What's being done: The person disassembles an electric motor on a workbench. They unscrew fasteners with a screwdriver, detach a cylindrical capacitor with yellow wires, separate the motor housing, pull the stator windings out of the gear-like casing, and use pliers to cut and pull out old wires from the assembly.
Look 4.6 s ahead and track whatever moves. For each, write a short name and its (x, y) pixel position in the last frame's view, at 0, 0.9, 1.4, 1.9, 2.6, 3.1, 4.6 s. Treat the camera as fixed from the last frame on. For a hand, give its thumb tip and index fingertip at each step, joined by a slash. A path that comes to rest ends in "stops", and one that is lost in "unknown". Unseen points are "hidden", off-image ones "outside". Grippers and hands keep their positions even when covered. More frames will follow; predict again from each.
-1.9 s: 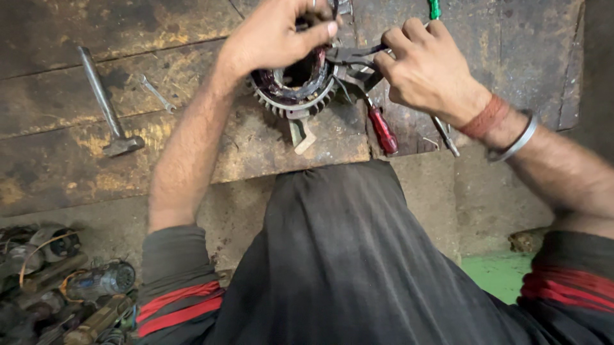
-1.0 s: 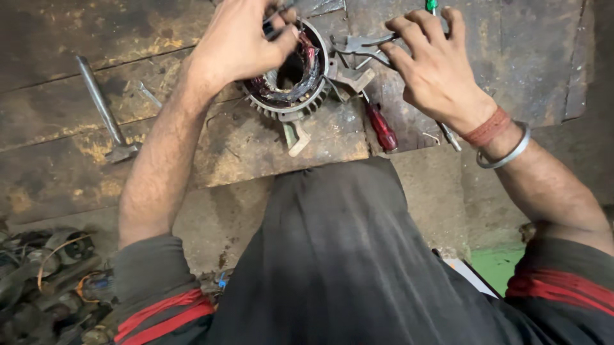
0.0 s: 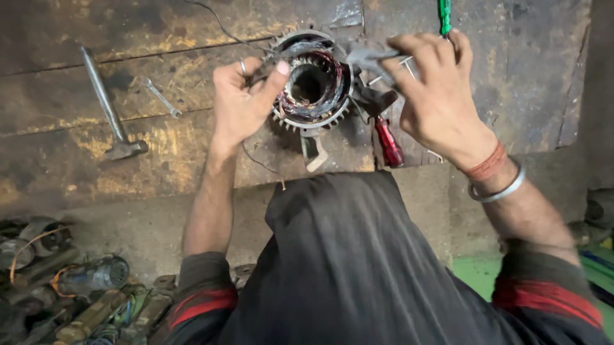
small black cutting pliers: (376, 59) (327, 67) (328, 69) (352, 97) (357, 91) (464, 124) (525, 86)
dark sleeved lead wire piece: (269, 65) (297, 60) (262, 61) (301, 30) (277, 72) (425, 137) outside
left hand: (280, 66)/(262, 91) (292, 76)/(300, 79) (261, 62)/(278, 67) (306, 30)/(338, 41) (234, 41)/(284, 40) (417, 106)/(448, 101) (522, 43)/(529, 17)
right hand: (411, 98)/(388, 62) (359, 91)/(366, 69) (360, 81)/(379, 74) (389, 100)/(387, 84) (405, 109)/(390, 91) (442, 149)/(435, 148) (506, 103)/(501, 98)

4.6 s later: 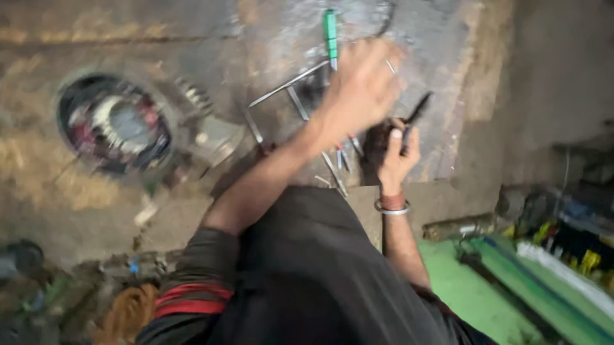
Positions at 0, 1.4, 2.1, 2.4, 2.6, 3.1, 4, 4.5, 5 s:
small black cutting pliers: (414, 117) (164, 75) (156, 71) (152, 60) (129, 119) (83, 141) (128, 118) (149, 107) (135, 105)
bunch of thin black wires: hidden (95, 51) (73, 62) outside (83, 170) (91, 170) (85, 154) (72, 140) (66, 144)
left hand: (392, 87)/(396, 62) (114, 73)/(102, 57) (91, 62)/(86, 48) (8, 118)/outside (109, 169)/(91, 144) (94, 149)/(88, 145) (94, 134)/(104, 128) (89, 125)/(106, 120) (86, 130)/(108, 125)
right hand: (396, 131)/(394, 125) (198, 84)/(209, 73) (204, 86)/(217, 83) (201, 74)/(198, 60) (161, 100)/(148, 73) (118, 120)/(56, 77) (144, 101)/(151, 81) (193, 109)/(169, 96) (181, 115)/(154, 75)

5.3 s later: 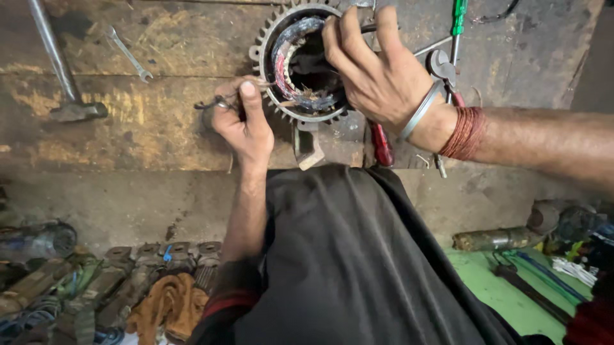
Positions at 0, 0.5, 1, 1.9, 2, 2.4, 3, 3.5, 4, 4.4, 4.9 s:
small black cutting pliers: (315, 63) (314, 69) (313, 70) (325, 60) (345, 50) (449, 60) (403, 71) (393, 50) (436, 73) (438, 129) (388, 92)
bunch of thin black wires: (223, 102) (225, 98) (223, 97) (192, 109) (189, 109) (248, 29) (360, 12) (353, 4) (335, 14) (356, 99) (332, 175)
left hand: (247, 87)/(251, 86) (252, 89)/(253, 92) (246, 87)/(254, 88) (206, 100)/(224, 99) (192, 101)/(210, 97) (285, 53)/(270, 27) (366, 40)/(355, 19) (359, 42)/(350, 30) (358, 37)/(366, 36) (345, 115)/(355, 99) (322, 154)/(335, 145)
right hand: (354, 78)/(349, 35) (352, 78)/(347, 39) (350, 76)/(346, 38) (368, 62)/(379, 33) (400, 58)/(397, 32) (461, 98)/(436, 83) (439, 102)/(428, 80) (418, 73)/(429, 48) (475, 106)/(467, 83) (448, 157)/(433, 139) (439, 96)/(434, 77)

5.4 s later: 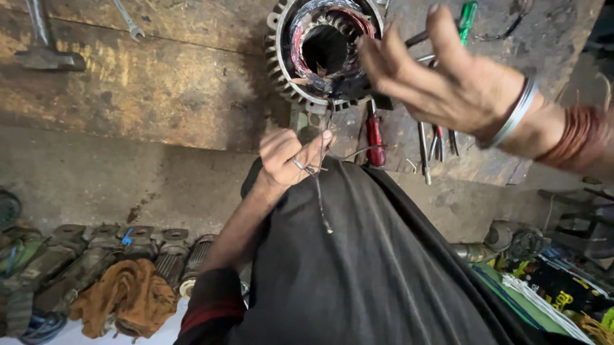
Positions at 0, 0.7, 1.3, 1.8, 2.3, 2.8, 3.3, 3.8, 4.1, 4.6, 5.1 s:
finned motor housing with stator windings: (324, 53) (324, 53) (324, 53) (324, 53) (324, 53) (324, 53) (327, 50) (299, 62) (306, 62) (305, 68) (315, 75)
small black cutting pliers: (360, 84) (369, 86) (434, 59) (467, 149) (452, 138) (475, 112) (474, 129) stops
red-handled screwdriver: (374, 134) (374, 134) (374, 134) (374, 134) (374, 134) (374, 134) (374, 134) (374, 134) (374, 134) (406, 134) (533, 229)
bunch of thin black wires: (317, 168) (310, 165) (293, 189) (508, 40) (496, 37) stops
left hand: (325, 135)/(324, 136) (322, 127)/(318, 137) (337, 159)/(330, 150) (521, 48)/(501, 51) unknown
right hand: (421, 77)/(389, 40) (398, 66)/(360, 69) (492, 82)/(485, 71) (466, 160)/(475, 157) (452, 158)/(462, 147) (445, 134)/(456, 122) (378, 73)/(406, 43) (376, 18)/outside (385, 139)/(395, 131) (427, 159)/(422, 148) outside/(600, 256)

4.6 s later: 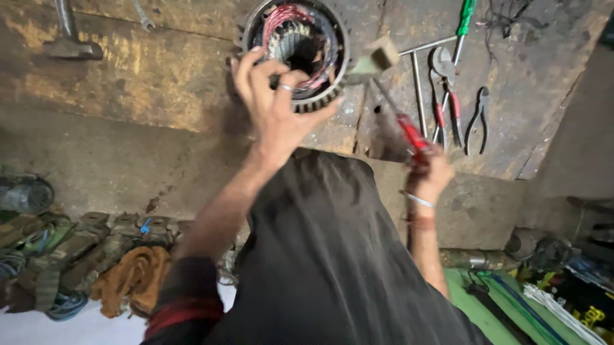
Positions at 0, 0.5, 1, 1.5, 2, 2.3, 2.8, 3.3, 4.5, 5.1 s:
finned motor housing with stator windings: (296, 52) (305, 58) (303, 53) (302, 48) (308, 57) (305, 56) (317, 55) (298, 57) (302, 54) (294, 50)
red-handled screwdriver: (405, 123) (515, 207) (431, 149) (417, 166) (421, 155) (404, 145) (497, 136) (399, 101) (381, 111) (381, 111)
red-handled cable cutter: (445, 91) (445, 91) (445, 91) (445, 91) (445, 91) (445, 91) (445, 91) (445, 91) (461, 83) (412, 89)
left hand: (335, 100)/(301, 82) (324, 118)/(310, 78) (329, 109)/(309, 83) (325, 116)/(308, 82) (317, 88)/outside (304, 79)/outside (342, 67)/outside (315, 34)/outside (338, 30)/outside (299, 69)/(291, 54)
right hand: (429, 150)/(424, 140) outside/(592, 241) (562, 240)/(549, 196) (476, 208)/(465, 193) (470, 186)/(465, 176) (438, 167)/(432, 154) (506, 171)/(495, 164) (366, 134)/(377, 122) (487, 70)/(515, 69) outside/(554, 164)

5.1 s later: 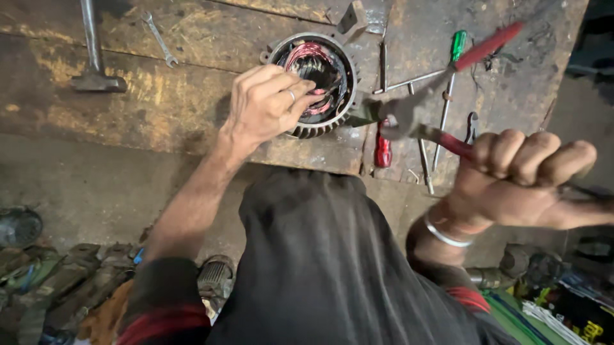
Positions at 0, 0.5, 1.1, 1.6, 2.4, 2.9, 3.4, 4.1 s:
red-handled cable cutter: (417, 115) (336, 92) (365, 84) (378, 114) (374, 109) (351, 160) (336, 158) (365, 171)
left hand: (316, 99)/(310, 86) (307, 97)/(304, 69) (347, 194)/(363, 21) (383, 116)/(351, 46) (380, 97)/(358, 46) (333, 158)/(326, 96) (331, 118)/(299, 88) (313, 125)/(297, 97)
right hand: outside/(549, 176) (471, 221)/(396, 176) (421, 197)/(383, 137) (364, 176)/(385, 112) (406, 152)/(407, 44) (395, 207)/(367, 190) (353, 204)/(333, 198) (339, 202)/(349, 175)

